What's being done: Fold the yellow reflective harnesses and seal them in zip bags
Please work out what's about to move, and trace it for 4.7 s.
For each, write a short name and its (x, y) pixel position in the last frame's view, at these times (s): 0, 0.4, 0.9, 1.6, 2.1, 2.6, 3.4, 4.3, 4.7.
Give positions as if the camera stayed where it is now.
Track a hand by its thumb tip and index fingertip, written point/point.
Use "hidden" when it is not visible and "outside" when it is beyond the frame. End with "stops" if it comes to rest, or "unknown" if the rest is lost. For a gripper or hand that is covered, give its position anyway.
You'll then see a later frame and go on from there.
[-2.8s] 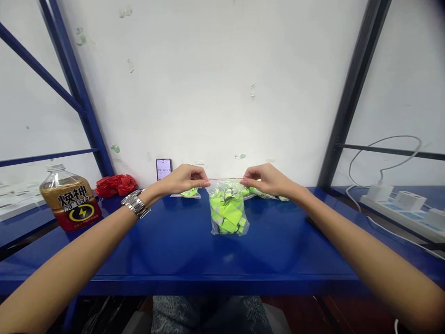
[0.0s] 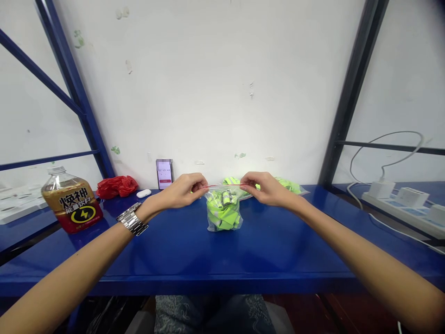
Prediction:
left hand: (209, 189)/(205, 193) (207, 189)/(208, 192) (207, 189)/(205, 194) (210, 193)/(209, 194) (211, 193)/(209, 195) (213, 194)/(212, 196) (219, 196)/(216, 199) (224, 197)/(220, 201) (216, 198)/(210, 201)
right hand: (242, 188)/(242, 190) (243, 187)/(242, 191) (243, 188)/(242, 191) (239, 189)/(240, 193) (238, 191)/(237, 193) (236, 193)/(236, 195) (230, 195)/(230, 198) (227, 197)/(229, 200) (236, 192)/(236, 194)

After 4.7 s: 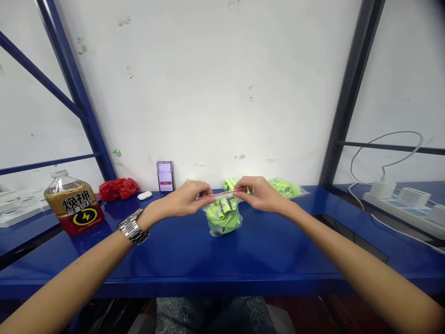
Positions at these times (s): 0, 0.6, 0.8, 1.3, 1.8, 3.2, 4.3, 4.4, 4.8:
zip bag with folded yellow harness: (223, 214) (222, 214) (222, 213) (211, 229) (212, 194) (209, 190) stops
yellow reflective harness with black buckle: (230, 185) (230, 185) (230, 185) (230, 185) (234, 189) (232, 195) stops
clear zip bag: (230, 185) (230, 185) (230, 185) (230, 185) (234, 191) (233, 200) stops
left hand: (216, 199)/(210, 203) (209, 196)/(208, 199) (212, 196)/(208, 197) (213, 243)/(230, 228) (220, 205)/(223, 192) (228, 203)/(229, 211) (224, 205)/(219, 211) (228, 209)/(222, 213) (219, 204)/(214, 204)
right hand: (236, 194)/(236, 196) (246, 196)/(236, 194) (244, 194)/(240, 196) (235, 203)/(235, 207) (247, 202)/(240, 197) (228, 207)/(229, 210) (235, 198)/(236, 200) (231, 204)/(235, 202) (242, 197)/(246, 203)

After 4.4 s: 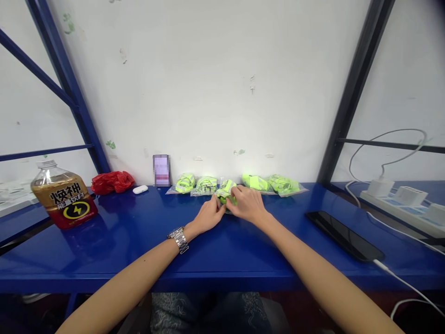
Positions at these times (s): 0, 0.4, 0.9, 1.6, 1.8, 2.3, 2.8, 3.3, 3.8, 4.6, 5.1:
yellow reflective harness with black buckle: (226, 194) (229, 194) (227, 198) (227, 202) (226, 203) (234, 202) (206, 233) (194, 221) (193, 221) (214, 199) (226, 188)
clear zip bag: (227, 193) (229, 194) (225, 199) (227, 202) (227, 202) (237, 201) (252, 187) (231, 179) (230, 179) hidden hidden
left hand: (226, 205)/(219, 208) (217, 200)/(211, 199) (208, 195)/(214, 195) unknown
right hand: (229, 200)/(233, 198) (240, 193)/(244, 199) (240, 190)/(236, 188) (239, 188)/(244, 196) (240, 188)/(244, 195) (254, 183)/(254, 188) (272, 174)/(270, 175) (234, 183)/(237, 172) (238, 185)/(236, 176) (234, 181)/(232, 182) (232, 177)/(227, 180)

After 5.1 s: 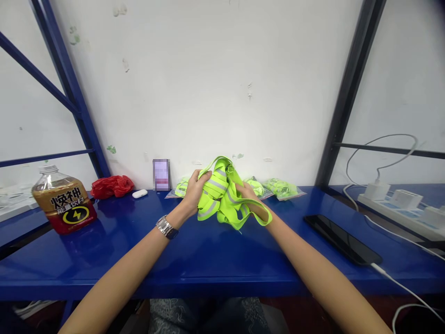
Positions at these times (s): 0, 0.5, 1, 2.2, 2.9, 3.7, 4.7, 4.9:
yellow reflective harness with black buckle: (224, 192) (239, 188) (231, 195) (222, 198) (221, 201) (224, 207) stops
left hand: (212, 172)/(210, 174) (200, 191)/(191, 182) (184, 189)/(180, 189) (226, 227)/(223, 223) (222, 221)/(220, 218) (225, 213)/(222, 198) (215, 214)/(219, 202) (215, 215)/(220, 201)
right hand: (230, 181)/(226, 185) (289, 162)/(288, 166) (284, 169)/(279, 170) unknown

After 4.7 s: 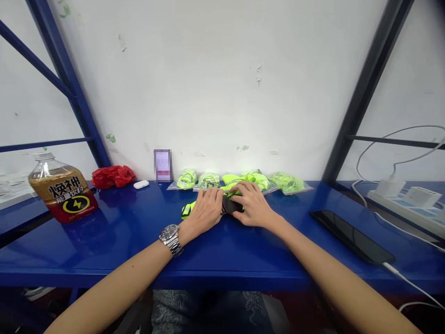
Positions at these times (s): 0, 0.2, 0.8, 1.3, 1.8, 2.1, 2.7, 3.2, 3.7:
yellow reflective harness with black buckle: (225, 200) (226, 200) (227, 200) (227, 195) (225, 200) (225, 200) (226, 198) (232, 194) (230, 185)
left hand: (218, 207)/(223, 195) (219, 208)/(224, 194) (216, 206)/(221, 192) (210, 200)/(213, 189) (212, 205)/(217, 191) (212, 205)/(219, 194) (235, 214)/(237, 208) (236, 194)/(238, 199) (227, 174)/(224, 172)
right hand: (235, 212)/(232, 205) (237, 210)/(233, 205) (238, 210)/(235, 193) (244, 203)/(243, 181) (240, 209)/(234, 186) (237, 213)/(228, 186) (240, 204)/(234, 184) (243, 194)/(244, 184) (240, 195)/(238, 191)

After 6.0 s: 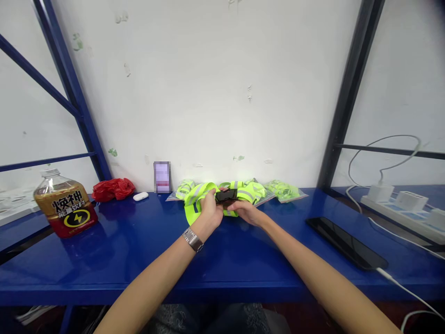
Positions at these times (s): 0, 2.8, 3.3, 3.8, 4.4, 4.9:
yellow reflective harness with black buckle: (221, 197) (223, 214) (225, 216) (227, 209) (231, 215) (234, 216)
left hand: (218, 189)/(218, 188) (233, 231)/(234, 230) unknown
right hand: (227, 199)/(222, 202) (226, 246)/(217, 231) (230, 247)/(241, 243) (222, 231)/(213, 222) (238, 207)/(234, 204) (238, 200)/(238, 200)

